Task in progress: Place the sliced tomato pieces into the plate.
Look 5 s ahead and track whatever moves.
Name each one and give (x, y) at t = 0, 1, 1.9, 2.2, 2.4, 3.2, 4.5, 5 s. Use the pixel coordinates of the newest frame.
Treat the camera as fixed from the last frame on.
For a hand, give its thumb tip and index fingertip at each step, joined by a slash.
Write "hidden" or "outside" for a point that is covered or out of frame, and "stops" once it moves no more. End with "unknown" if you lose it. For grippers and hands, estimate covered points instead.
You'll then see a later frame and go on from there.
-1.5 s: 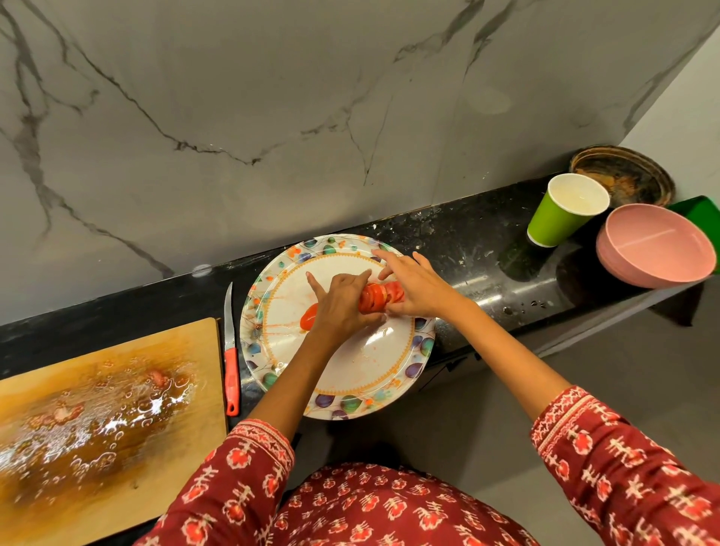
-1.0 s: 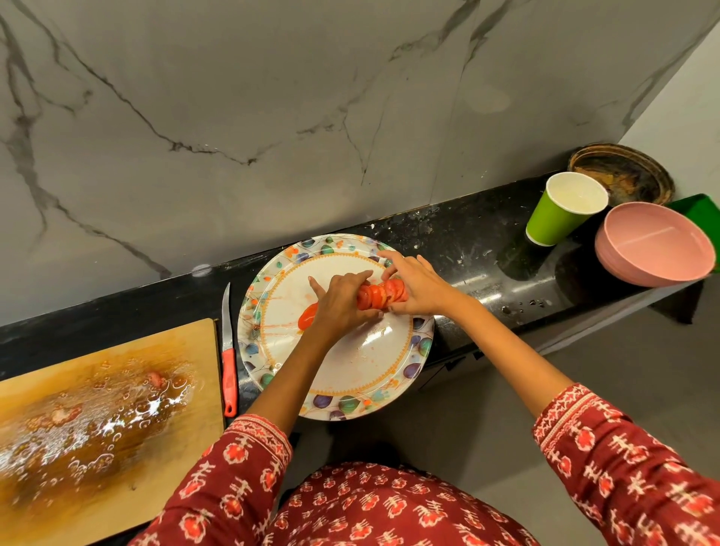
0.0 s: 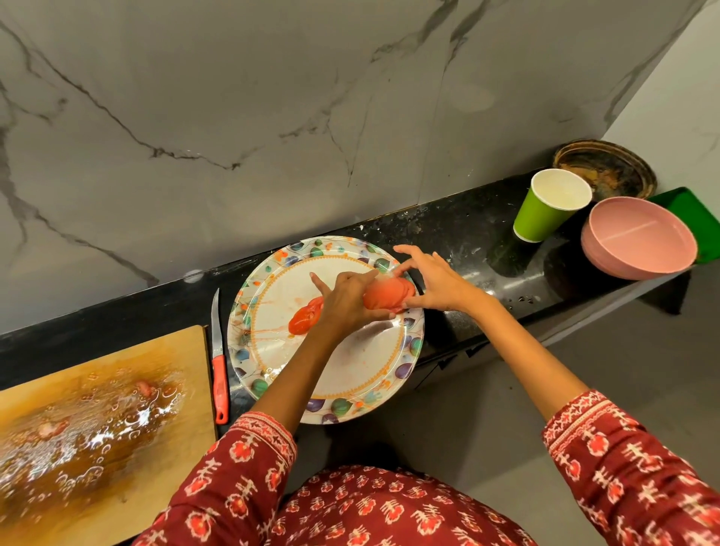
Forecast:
row of red tomato slices: (369, 298) (357, 300) (356, 301) (355, 302) (356, 301) (354, 303) (340, 308) (343, 306)
left hand: (394, 310)/(377, 266) (402, 297)/(389, 263) (402, 298)/(391, 262) (405, 304)/(395, 263) (405, 303)/(395, 263) (314, 335)/(297, 289) (307, 332)/(294, 295) (310, 331)/(299, 299)
right hand: (400, 303)/(393, 249) (408, 301)/(400, 242) (391, 309)/(396, 248) (400, 306)/(402, 241) (406, 304)/(409, 243) (401, 301)/(401, 241) (333, 328)/(322, 279) (336, 318)/(326, 274)

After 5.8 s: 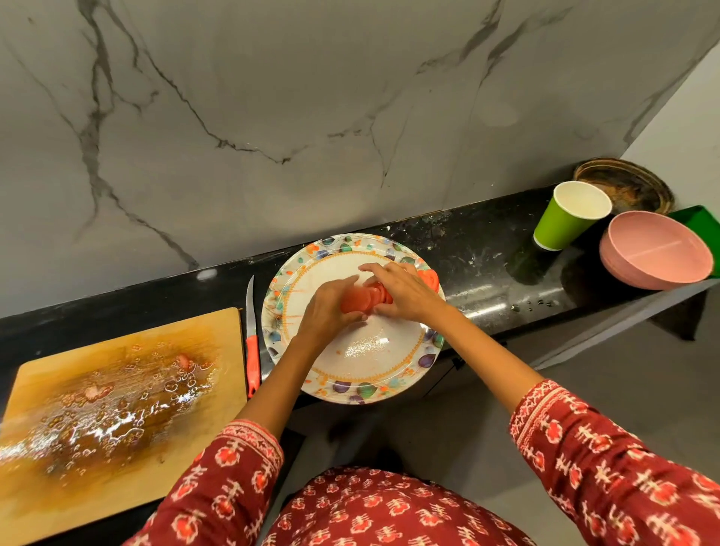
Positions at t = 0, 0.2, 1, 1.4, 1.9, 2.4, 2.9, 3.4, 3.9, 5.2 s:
left hand: (367, 317)/(354, 275) (368, 311)/(358, 272) (365, 313)/(357, 275) (362, 310)/(355, 276) (361, 310)/(352, 274) (364, 310)/(352, 273) (373, 308)/(366, 264) (376, 305)/(363, 265) (394, 304)/(379, 258) (398, 298)/(380, 259)
right hand: (371, 308)/(360, 267) (365, 312)/(358, 265) (365, 307)/(360, 261) (363, 307)/(359, 261) (363, 305)/(364, 258) (379, 310)/(372, 258) (377, 307)/(371, 257) (382, 308)/(376, 257) (398, 304)/(390, 252) (407, 304)/(401, 252)

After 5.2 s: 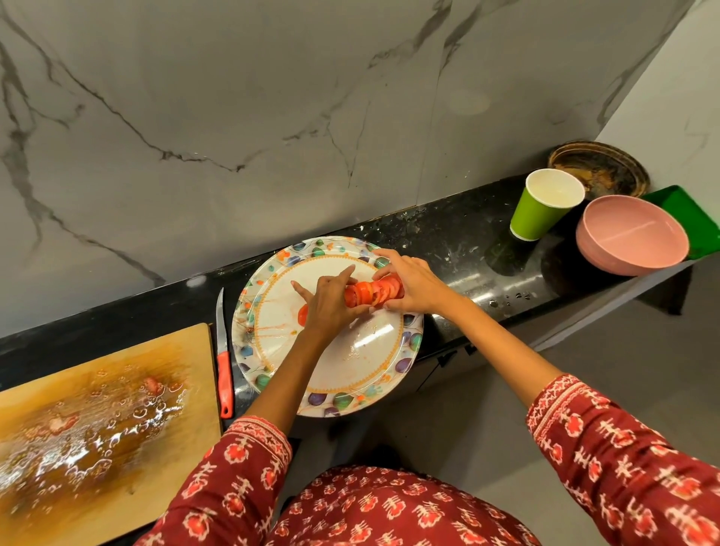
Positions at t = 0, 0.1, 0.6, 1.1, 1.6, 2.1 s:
left hand: (373, 301)/(353, 262) (373, 300)/(352, 263) (385, 303)/(370, 258) (389, 301)/(374, 255) (395, 296)/(382, 253) (360, 305)/(339, 272)
right hand: (382, 307)/(373, 254) (384, 304)/(376, 253) (399, 306)/(392, 247) (400, 303)/(396, 243) (406, 298)/(399, 245) (390, 281)/(383, 258)

